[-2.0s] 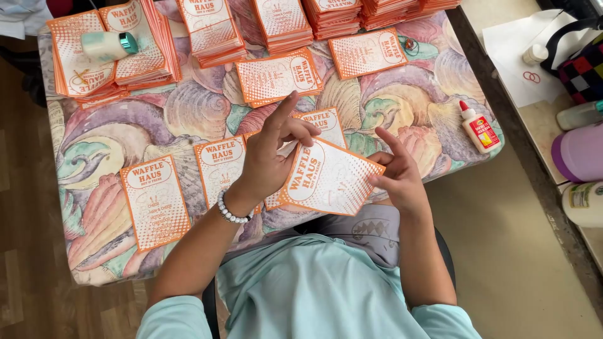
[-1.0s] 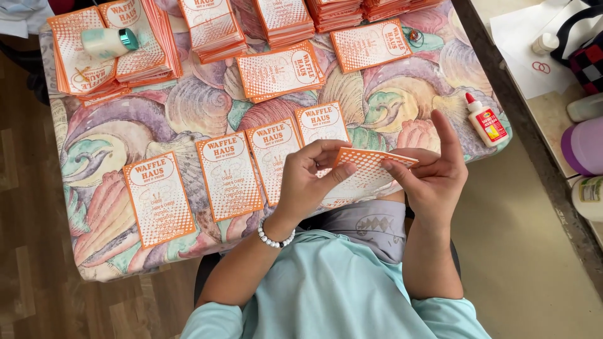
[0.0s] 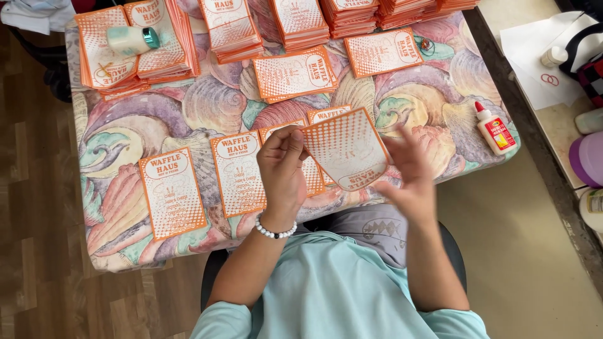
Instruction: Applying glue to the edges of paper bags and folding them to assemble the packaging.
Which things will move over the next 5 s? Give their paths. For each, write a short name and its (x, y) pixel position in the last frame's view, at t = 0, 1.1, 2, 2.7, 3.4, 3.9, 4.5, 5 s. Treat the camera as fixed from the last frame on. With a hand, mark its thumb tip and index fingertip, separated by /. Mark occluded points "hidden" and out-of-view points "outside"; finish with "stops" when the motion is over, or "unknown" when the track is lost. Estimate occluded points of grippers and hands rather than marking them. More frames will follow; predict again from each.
orange and white Waffle Haus paper bag: (345, 149) (354, 183) (353, 181) (356, 172) (344, 175) (340, 165) (357, 129) (410, 118)
left hand: (297, 132)/(301, 130) (308, 149)/(313, 149) (302, 155)/(306, 154) (305, 152)/(308, 150) (302, 140)/(313, 144) (279, 130)/(293, 135) (376, 164)/(384, 152) (389, 184)/(378, 183)
right hand: (370, 191)/(402, 125) (403, 169)/(439, 131) (410, 168)/(456, 128) (430, 150)/(479, 114) (377, 145)/(382, 150) (425, 158)/(413, 110) (426, 160)/(401, 147) (424, 125)/(446, 99)

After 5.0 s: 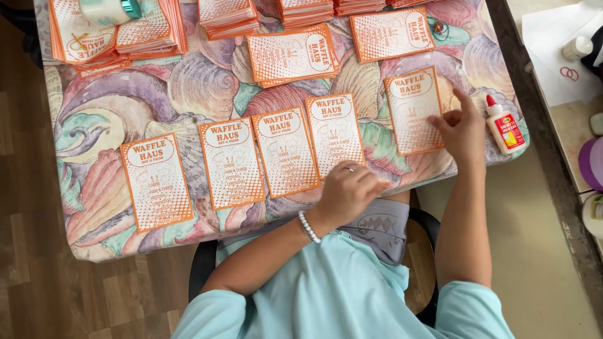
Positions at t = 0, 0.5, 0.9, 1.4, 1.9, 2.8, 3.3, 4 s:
left hand: (388, 184)/(376, 181) (353, 173)/(358, 178) (370, 166)/(366, 166) (377, 161)/(377, 153) (407, 176)/(410, 155) (417, 161)/(409, 143) (403, 131)/(392, 94) (367, 170)/(359, 161)
right hand: (429, 119)/(456, 91) (546, 131)/(525, 151) (455, 145)/(456, 149) (439, 151)/(437, 142) (440, 148)/(433, 147) (441, 155)/(429, 152) (441, 157)/(431, 151) (387, 159)/(390, 150)

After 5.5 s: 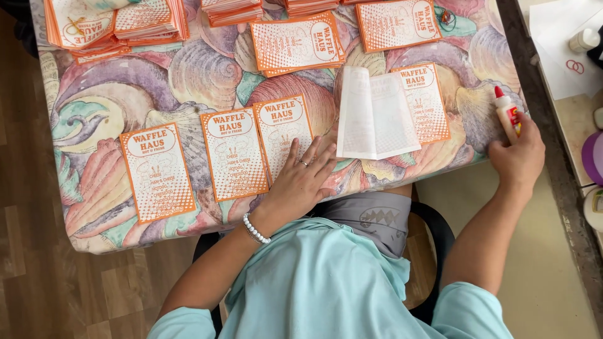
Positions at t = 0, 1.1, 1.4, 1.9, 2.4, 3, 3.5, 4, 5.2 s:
orange and white Waffle Haus paper bag: (374, 115) (362, 122) stops
white glue bottle with red tip: (510, 117) (394, 150) (435, 138) (388, 159) (369, 161) (369, 162) (392, 157) (421, 151) (466, 139)
left hand: (333, 193)/(337, 159) (350, 141)/(365, 136) (332, 171)/(340, 162) (326, 181)/(335, 168) (321, 189)/(336, 177) (320, 191)/(337, 176) (318, 190)/(335, 177) stops
right hand: (503, 144)/(520, 114) (391, 136)/(394, 144) (427, 136)/(436, 123) (375, 156)/(388, 144) (353, 157)/(366, 145) (354, 156)/(366, 145) (380, 148)/(391, 141) (419, 143)/(430, 137) (463, 127)/(474, 132)

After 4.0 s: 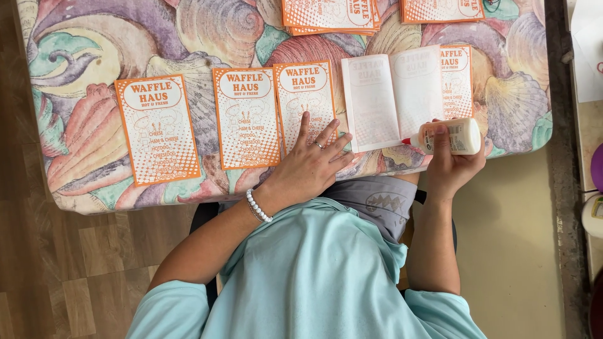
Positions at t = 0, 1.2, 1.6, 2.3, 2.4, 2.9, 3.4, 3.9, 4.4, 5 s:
orange and white Waffle Haus paper bag: (394, 99) (394, 99) (394, 99) (394, 99) (394, 99) (394, 99) (394, 99) (394, 99) (388, 111) (444, 169)
white glue bottle with red tip: (447, 137) (490, 129) (495, 146) (337, 117) (332, 111) (326, 67) (306, 18) (463, 36) (539, 122) (595, 112)
left hand: (334, 169)/(351, 157) (336, 171)/(350, 154) (335, 172)/(350, 155) (336, 169)/(348, 155) (335, 167)/(347, 155) (336, 165)/(347, 153) (335, 161)/(346, 151) (361, 145)/(351, 145) (382, 81)/(412, 30) (401, 162)/(435, 151)
right hand: (447, 129)/(460, 124) (496, 117)/(505, 124) (507, 134)/(518, 132) (377, 115)/(390, 106) (377, 110)/(390, 101) (378, 69)/(389, 62) (364, 19)/(378, 20) (530, 48)/(527, 26) (531, 122)/(542, 127) (544, 137)/(538, 125)

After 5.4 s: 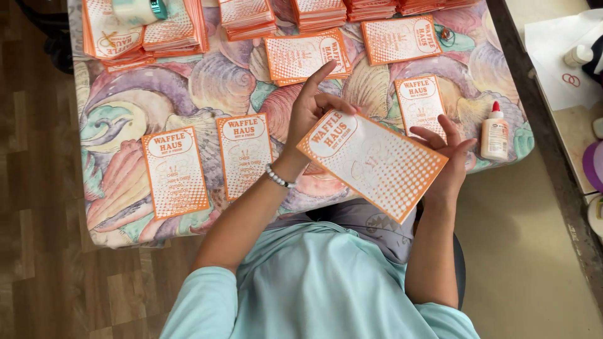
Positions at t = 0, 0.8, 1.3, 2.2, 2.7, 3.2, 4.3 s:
orange and white Waffle Haus paper bag: (373, 162) (367, 130) (355, 147) (358, 165) (399, 155) (411, 136) (381, 160)
orange and white Waffle Haus paper bag: (315, 169) (315, 169) (315, 169) (315, 169) (324, 168) (313, 157) (308, 176)
left hand: (352, 111)/(334, 64) (307, 130)/(280, 102) (311, 142)/(311, 98) (339, 147)/(342, 142) (345, 151)/(346, 133) (317, 148)/(318, 121) (366, 148)/(367, 143)
right hand: (474, 140)/(439, 118) (449, 188)/(427, 114) (364, 152)/(415, 104) (389, 152)/(448, 108) (440, 129)/(508, 95) (437, 125)/(499, 91) (408, 148)/(468, 107)

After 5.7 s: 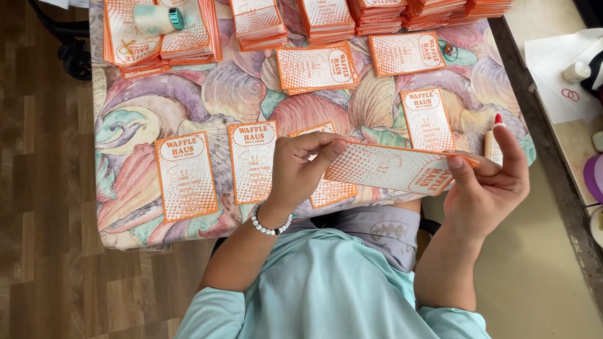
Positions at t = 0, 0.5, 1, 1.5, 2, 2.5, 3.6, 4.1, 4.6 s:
orange and white Waffle Haus paper bag: (391, 169) (393, 171) (375, 154) (370, 162) (367, 157) (338, 137) (439, 120) stops
orange and white Waffle Haus paper bag: (329, 179) (329, 179) (329, 179) (329, 179) (329, 179) (329, 179) (324, 157) (348, 140) (389, 122)
white glue bottle with red tip: (494, 143) (494, 143) (494, 143) (494, 143) (494, 143) (494, 143) (494, 143) (501, 118) (525, 128)
left hand: (344, 142)/(350, 141) (341, 142)/(343, 149) (339, 136)/(340, 137) (319, 138)/(319, 135) (316, 136)/(316, 133) (285, 125)/(287, 122) (344, 208)/(343, 181) (361, 174)/(357, 175) (387, 158)/(374, 159)
right hand: (452, 158)/(503, 131) (454, 150)/(493, 124) (435, 159)/(515, 127) (449, 149)/(511, 116) (421, 145)/(468, 116) (495, 134)/(532, 115) (452, 119)/(498, 91) (476, 125)/(528, 113) (504, 152)/(512, 145)

